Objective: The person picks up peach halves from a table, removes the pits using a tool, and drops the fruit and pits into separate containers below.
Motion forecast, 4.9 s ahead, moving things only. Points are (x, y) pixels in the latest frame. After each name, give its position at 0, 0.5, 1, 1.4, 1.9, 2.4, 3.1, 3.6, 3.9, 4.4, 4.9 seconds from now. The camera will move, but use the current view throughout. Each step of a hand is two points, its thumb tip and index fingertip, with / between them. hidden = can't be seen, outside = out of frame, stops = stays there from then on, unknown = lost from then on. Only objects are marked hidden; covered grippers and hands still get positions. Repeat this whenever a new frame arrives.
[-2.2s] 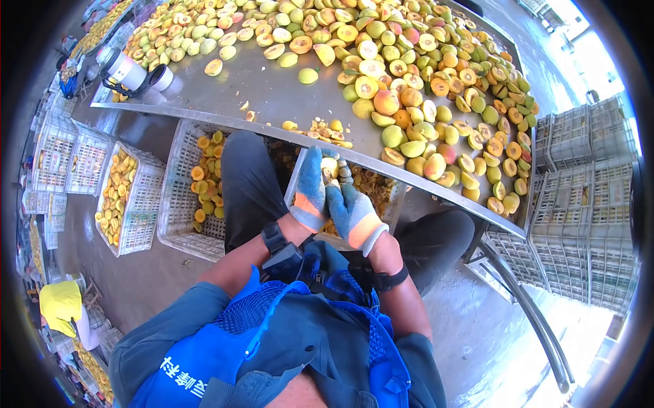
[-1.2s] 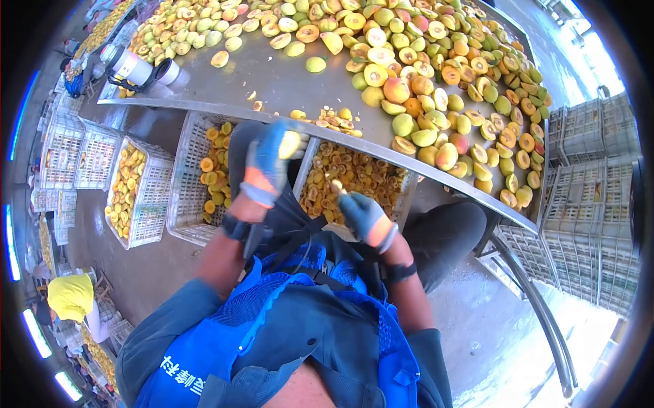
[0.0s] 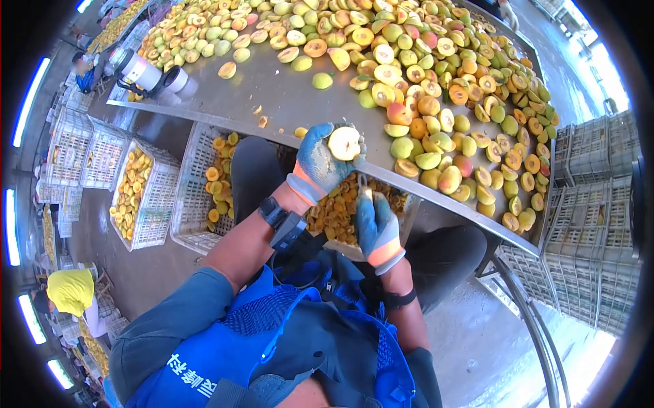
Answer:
metal pitting tool: (365, 190) (355, 188) (348, 192) (348, 195) (347, 198) (345, 202) (334, 208) (332, 215) (332, 226) (331, 226) (344, 218)
yellow peach half: (344, 143) (339, 179) (340, 182) (342, 184) (344, 186) (337, 195) (339, 195) (341, 199) (337, 206) (335, 207) (309, 183)
left hand: (326, 127)/(354, 126) (324, 170)/(345, 158) (329, 165)/(346, 164) (333, 169)/(345, 169) (337, 172)/(346, 172) (337, 170)/(349, 178) (331, 168)/(345, 183) (338, 175)/(350, 188) (338, 189)/(348, 196) (334, 176)/(349, 198) (302, 152)/(319, 164)
right hand: (362, 201)/(360, 205) (351, 196)/(353, 201) (345, 201)/(351, 198) (343, 205)/(346, 201) (342, 207)/(343, 206) (349, 206)/(338, 225) (341, 210)/(333, 232) (339, 212)/(329, 233) (340, 217)/(325, 238) (342, 217)/(330, 239) (356, 212)/(339, 233)

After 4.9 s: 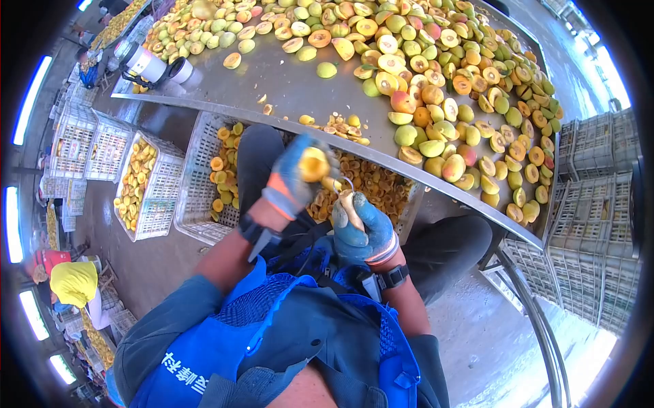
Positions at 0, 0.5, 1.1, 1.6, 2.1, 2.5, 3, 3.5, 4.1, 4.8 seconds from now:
metal pitting tool: (347, 200) (367, 193) (402, 189) (395, 183) (369, 169) (362, 178) (356, 182) (351, 192) (349, 202) (346, 207)
red-blushed peach half: (403, 102) (403, 102) (391, 117) (371, 162) (348, 155) (343, 167) (352, 169) (355, 175) (357, 184) (354, 188)
left hand: (306, 135)/(323, 148) (367, 116)/(363, 95) (398, 130)/(385, 92) (353, 153)/(372, 138) (324, 145)/(347, 125) (333, 157)/(347, 144) (342, 153)/(359, 154) (342, 156)/(355, 163) (346, 166)/(353, 168) (345, 167)/(353, 173)
right hand: (359, 195)/(342, 216) (363, 206)/(359, 210) (396, 197)/(388, 199) (379, 184)/(381, 176) (365, 196)/(364, 178) (356, 189)/(355, 189) (348, 197)/(350, 195) (355, 201)/(347, 215) (352, 199)/(344, 218) (351, 204)/(342, 224)

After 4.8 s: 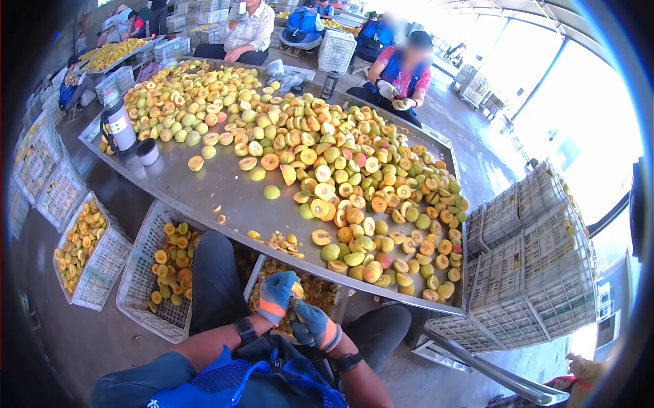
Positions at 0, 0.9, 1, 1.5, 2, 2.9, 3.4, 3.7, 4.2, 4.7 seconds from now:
metal pitting tool: (293, 304) (296, 307) (297, 305) (298, 312) (296, 314) (292, 320) (298, 301) (301, 306) (305, 314) (308, 309)
yellow-orange peach half: (321, 237) (321, 237) (321, 237) (321, 237) (321, 237) (321, 237) (321, 237) (321, 237) (324, 236) (311, 248)
left hand: (291, 274)/(296, 280) (298, 278)/(300, 282) (298, 274)/(302, 282) (301, 282)/(305, 287) (301, 282)/(305, 290) (289, 273)/(295, 288) (199, 229)/(195, 220) (308, 303)/(309, 299) (337, 238)/(331, 231) (318, 247)/(316, 237)
right hand: (298, 302)/(291, 317) (301, 305)/(295, 321) (299, 306)/(295, 321) (303, 307)/(298, 322) (303, 308)/(296, 324) (303, 312)/(292, 324) (297, 308)/(303, 312) (300, 313)/(306, 313) (304, 316)/(310, 320) (307, 311)/(312, 314)

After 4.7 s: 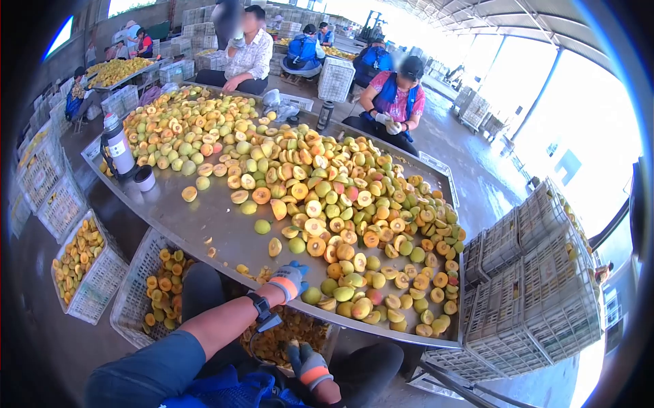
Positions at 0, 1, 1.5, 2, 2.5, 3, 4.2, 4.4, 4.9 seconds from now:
metal pitting tool: (294, 344) (284, 324) (274, 328) (275, 332) (271, 336) (273, 338) (274, 344) (276, 334) (288, 345)
yellow-orange peach half: (298, 284) (265, 310) (267, 319) (271, 322) (270, 326) (273, 328) (263, 316) (200, 276) hidden
left hand: (306, 284)/(304, 273) (248, 298)/(267, 297) (257, 308)/(271, 307) (265, 308)/(278, 315) (261, 304)/(275, 319) (263, 306)/(279, 320) (258, 294)/(271, 308) (207, 275)/(206, 268) (316, 300)/(314, 284)
right hand: (292, 346)/(299, 348) (280, 334)/(278, 332) (272, 335)/(272, 333) (272, 337)/(268, 341) (271, 340)/(267, 351) (278, 340)/(273, 356) (281, 339)/(273, 355) (275, 340)/(275, 345) (286, 350)/(292, 348)

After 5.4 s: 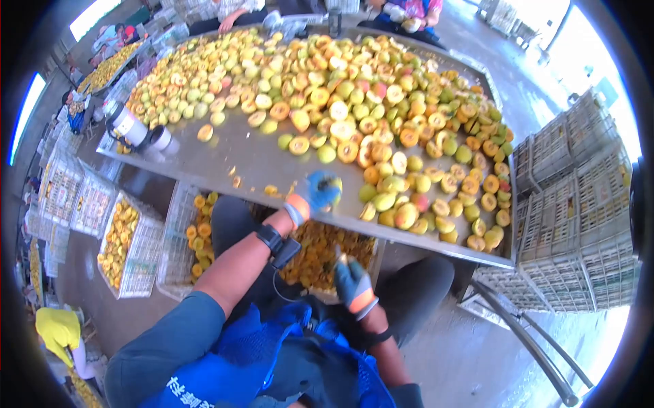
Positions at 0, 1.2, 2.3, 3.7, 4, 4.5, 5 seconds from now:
metal pitting tool: (339, 256) (308, 244) (310, 259) (340, 239) (323, 245) (309, 249) (312, 249)
green peach half: (333, 187) (304, 232) (228, 205) hidden hidden hidden hidden
orange-fleshed peach half: (368, 211) (368, 211) (368, 211) (322, 237) (299, 236) (296, 240) (304, 240)
left hand: (338, 189)/(337, 182) (292, 220)/(308, 223) (233, 200)/(225, 188) (316, 238)/(325, 223) (286, 223)/(296, 216) (285, 227)/(300, 224) (294, 236)/(309, 226)
right hand: (337, 265)/(333, 265) (306, 251)/(314, 237) (310, 270)/(317, 274) (329, 249)/(326, 240) (317, 256)/(318, 251) (305, 258)/(308, 260) (308, 252)/(304, 261)

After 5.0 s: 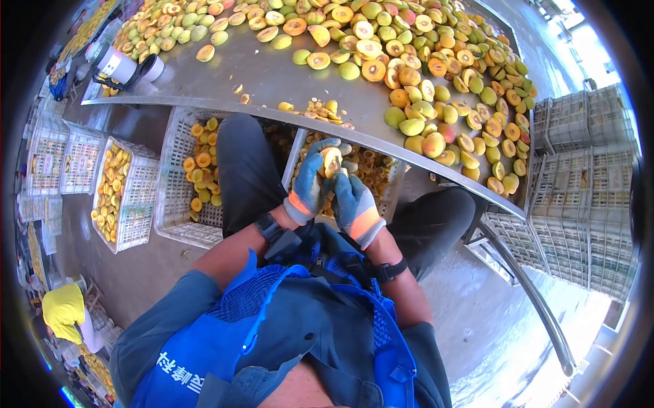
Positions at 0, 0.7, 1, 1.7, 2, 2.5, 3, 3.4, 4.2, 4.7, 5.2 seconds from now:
metal pitting tool: (340, 171) (336, 171) (334, 172) (325, 182) (323, 187) (327, 190) (328, 181) (338, 183) (422, 178) (394, 147) (359, 161)
orange-fleshed peach half: (330, 161) (331, 161) (332, 162) (325, 174) (326, 175) (332, 179) (324, 162) (193, 127) hidden hidden hidden
yellow-green peach half: (412, 126) (412, 126) (412, 126) (412, 126) (412, 126) (412, 126) (412, 126) (412, 126) (417, 134) (369, 145) (348, 152)
left hand: (322, 155)/(338, 145) (323, 149)/(333, 146) (324, 149)/(334, 148) (316, 141)/(333, 161) (321, 148)/(330, 166) (327, 151)/(338, 174) (320, 130)/(329, 149) (201, 110)/(189, 106) (407, 143)/(418, 131) (353, 130)/(371, 123) (340, 136)/(353, 134)
right hand: (337, 174)/(330, 185) (332, 179)/(335, 182) (329, 179)/(332, 181) (330, 185)/(324, 208) (331, 188)/(325, 211) (336, 192)/(330, 214) (333, 182)/(324, 203) (334, 188)/(344, 192) (416, 179)/(404, 184) (379, 152)/(374, 150) (358, 171)/(359, 173)

